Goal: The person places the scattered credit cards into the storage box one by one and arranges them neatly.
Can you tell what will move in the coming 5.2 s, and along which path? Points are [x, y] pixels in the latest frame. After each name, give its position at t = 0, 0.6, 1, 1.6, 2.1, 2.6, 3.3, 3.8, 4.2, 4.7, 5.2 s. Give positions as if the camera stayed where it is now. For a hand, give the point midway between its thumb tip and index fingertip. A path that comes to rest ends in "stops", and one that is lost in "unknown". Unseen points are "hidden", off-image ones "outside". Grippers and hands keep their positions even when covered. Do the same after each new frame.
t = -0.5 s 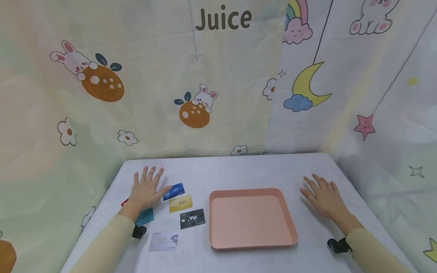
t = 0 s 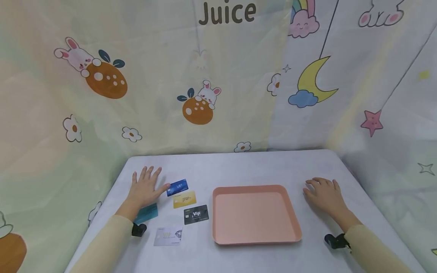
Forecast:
silver credit card: [169, 236] [169, 236] [169, 236] [169, 236] [170, 238] [170, 239] [175, 238] [182, 233] [183, 224] [191, 217] [201, 214]
left hand: [165, 178] [152, 193] [157, 214] [162, 238] [164, 241] [162, 233] [167, 228] [174, 225] [174, 218] [180, 212] [191, 210]
right hand: [309, 187] [299, 188] [289, 193] [291, 196] stops

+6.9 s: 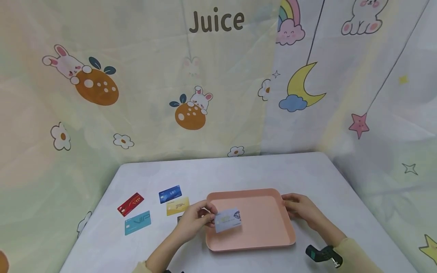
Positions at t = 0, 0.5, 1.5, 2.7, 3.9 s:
silver credit card: [227, 221] [241, 223] [257, 228] [267, 235] [270, 234]
left hand: [217, 216] [230, 218] [247, 223] [256, 230] [252, 226]

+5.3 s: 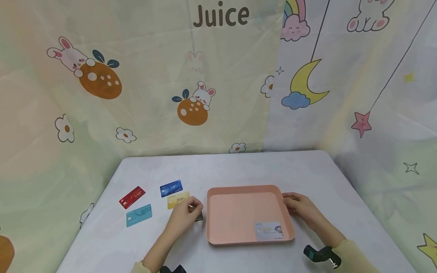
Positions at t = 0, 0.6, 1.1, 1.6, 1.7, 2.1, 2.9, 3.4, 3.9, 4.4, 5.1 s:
black VIP card: [198, 217] [198, 217] [198, 217] [190, 216] [190, 216] [189, 216] [189, 215] [189, 215] [189, 213] [189, 210] [195, 207]
left hand: [203, 208] [181, 212] [183, 216] [183, 218] [183, 218] [183, 218] [183, 217] [182, 216] [180, 211] [179, 208] [185, 205]

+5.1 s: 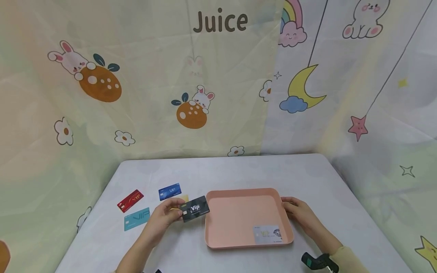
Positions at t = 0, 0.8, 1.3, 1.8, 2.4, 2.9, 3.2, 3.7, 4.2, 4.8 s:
black VIP card: [195, 209] [213, 208] [225, 206] [241, 211] [251, 214] [256, 215] [260, 216] stops
left hand: [184, 208] [201, 206] [214, 204] [231, 207] [243, 210] [247, 211] [249, 212] [253, 212] stops

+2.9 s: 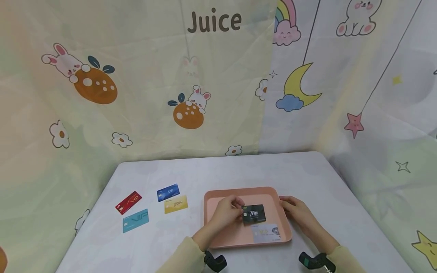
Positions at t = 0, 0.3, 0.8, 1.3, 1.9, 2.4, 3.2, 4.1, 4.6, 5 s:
left hand: [245, 210] [247, 211] [251, 210] [251, 211] [252, 212] [251, 213] [231, 209] [193, 205] [177, 208] [170, 208]

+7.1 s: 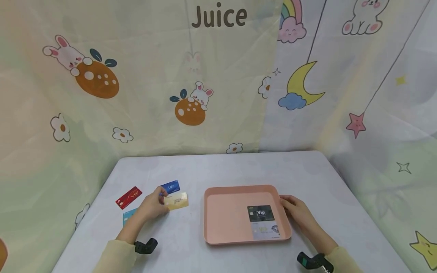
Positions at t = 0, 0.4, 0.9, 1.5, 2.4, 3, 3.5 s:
gold VIP card: [176, 201] [176, 200] [177, 199] [180, 197] [192, 189] [197, 184] [204, 182]
left hand: [168, 204] [167, 201] [167, 199] [171, 196] [182, 188] [189, 183] [195, 182]

